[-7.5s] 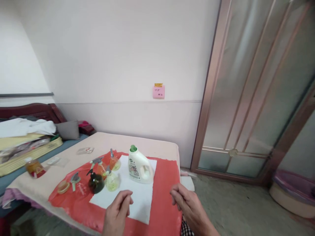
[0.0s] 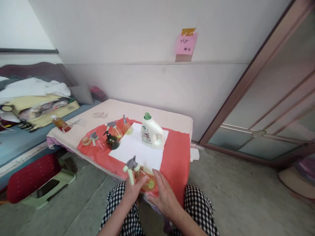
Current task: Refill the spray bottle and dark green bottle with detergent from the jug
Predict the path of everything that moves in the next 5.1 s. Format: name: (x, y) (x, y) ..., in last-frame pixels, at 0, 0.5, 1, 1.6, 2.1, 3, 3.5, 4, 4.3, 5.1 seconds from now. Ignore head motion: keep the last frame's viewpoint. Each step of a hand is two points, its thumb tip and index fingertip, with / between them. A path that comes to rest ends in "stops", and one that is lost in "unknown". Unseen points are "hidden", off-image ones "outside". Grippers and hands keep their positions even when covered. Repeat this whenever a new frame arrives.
white detergent jug with green spout: (152, 132) (152, 132) (152, 132) (152, 132) (152, 132) (162, 140) (171, 145) (180, 151) (179, 150) (176, 147)
ribbed yellow-green spray bottle: (147, 181) (155, 197) (156, 199) (158, 193) (151, 162) (144, 157) stops
gray spray trigger head with tube: (131, 165) (142, 182) (150, 167) (131, 168) (112, 167) (117, 166) stops
left hand: (145, 175)/(141, 169) (152, 184)/(152, 180) (153, 180)/(152, 167) (137, 168)/(136, 166) (119, 165)/(119, 164) (122, 165)/(123, 165) (123, 164)/(123, 164) (124, 166)/(123, 164) (124, 166)/(125, 166) (124, 166)/(125, 166)
right hand: (152, 196)/(154, 171) (155, 209)/(156, 182) (154, 208)/(154, 179) (161, 207)/(159, 181) (147, 165)/(153, 151) unknown

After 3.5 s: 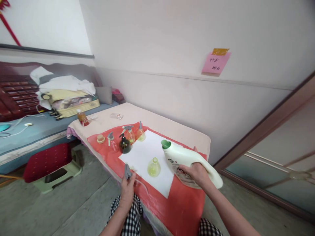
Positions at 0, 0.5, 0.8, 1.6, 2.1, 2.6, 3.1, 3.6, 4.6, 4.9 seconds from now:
white detergent jug with green spout: (190, 164) (202, 174) (201, 173) (199, 168) (199, 168) (199, 167) stops
right hand: (182, 163)/(188, 150) (186, 172)/(190, 156) (184, 171)/(186, 153) (182, 166)/(181, 150) (182, 166)/(180, 149) (183, 165)/(180, 148) (183, 164)/(179, 147) (183, 164)/(179, 147) (185, 164)/(180, 147) (186, 165)/(180, 147)

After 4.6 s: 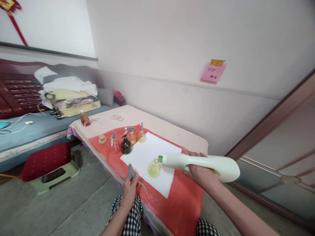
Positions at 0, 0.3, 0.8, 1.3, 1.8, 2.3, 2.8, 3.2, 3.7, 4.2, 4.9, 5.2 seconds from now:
white detergent jug with green spout: (199, 167) (200, 167) (201, 167) (201, 167) (201, 167) (189, 162) (167, 146) stops
ribbed yellow-green spray bottle: (154, 169) (154, 169) (154, 169) (154, 169) (154, 169) (154, 169) (154, 169) (154, 169) (154, 169) (154, 169) (165, 188) outside
gray spray trigger head with tube: (131, 172) (131, 172) (131, 172) (131, 172) (130, 172) (131, 173) (130, 174) (118, 156) (134, 150) (146, 159) (149, 162) (151, 167)
left hand: (138, 174)/(136, 173) (138, 174)/(136, 172) (138, 174)/(136, 172) (138, 174)/(136, 172) (138, 174)/(136, 173) (139, 173)/(136, 171) (139, 172)/(136, 170) (133, 155)/(132, 155) (150, 150)/(147, 149) (159, 160)/(156, 156) (165, 171)/(164, 170) (167, 190)/(168, 192)
right hand: (185, 165)/(181, 148) (186, 165)/(181, 148) (187, 165)/(182, 149) (187, 166)/(181, 149) (186, 167)/(182, 150) (180, 161)/(185, 149) (166, 145)/(169, 142) (162, 173)/(167, 162) (161, 181)/(165, 167) (155, 174)/(158, 159) (165, 197)/(167, 179) (184, 233)/(174, 210)

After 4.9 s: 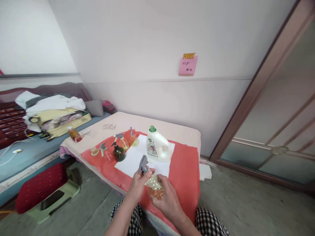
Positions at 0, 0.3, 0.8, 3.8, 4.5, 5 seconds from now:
ribbed yellow-green spray bottle: (155, 187) outside (159, 233) (179, 145) stops
gray spray trigger head with tube: (143, 165) (144, 168) (133, 169) (181, 135) stops
dark green round bottle: (119, 154) (119, 154) (119, 154) (120, 154) (154, 219) (157, 229)
black pump head with tube: (114, 144) (114, 144) (114, 144) (115, 146) (136, 194) (157, 211)
left hand: (150, 170)/(151, 169) (148, 188)/(153, 190) (137, 195)/(145, 197) (120, 146)/(117, 146) (145, 197)/(151, 198) (165, 216)/(169, 227)
right hand: (154, 195)/(155, 177) (163, 226)/(156, 207) (176, 226)/(152, 225) unknown

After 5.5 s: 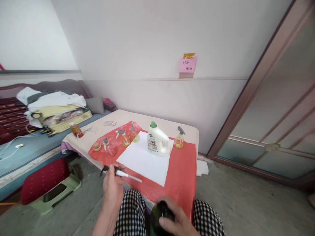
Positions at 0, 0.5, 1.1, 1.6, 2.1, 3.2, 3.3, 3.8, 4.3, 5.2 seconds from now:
white detergent jug with green spout: (158, 140) (158, 140) (157, 138) (176, 151) (188, 157) (185, 154) stops
dark green round bottle: (161, 220) (151, 167) stops
black pump head with tube: (111, 171) (122, 182) (130, 183) stops
left hand: (114, 165)/(118, 166) (129, 181)/(127, 180) (134, 182)/(132, 180) stops
right hand: (160, 219)/(157, 204) (149, 163)/(152, 156) (154, 139)/(156, 136) (168, 152)/(174, 148) (177, 159)/(180, 146) (176, 159)/(171, 144) stops

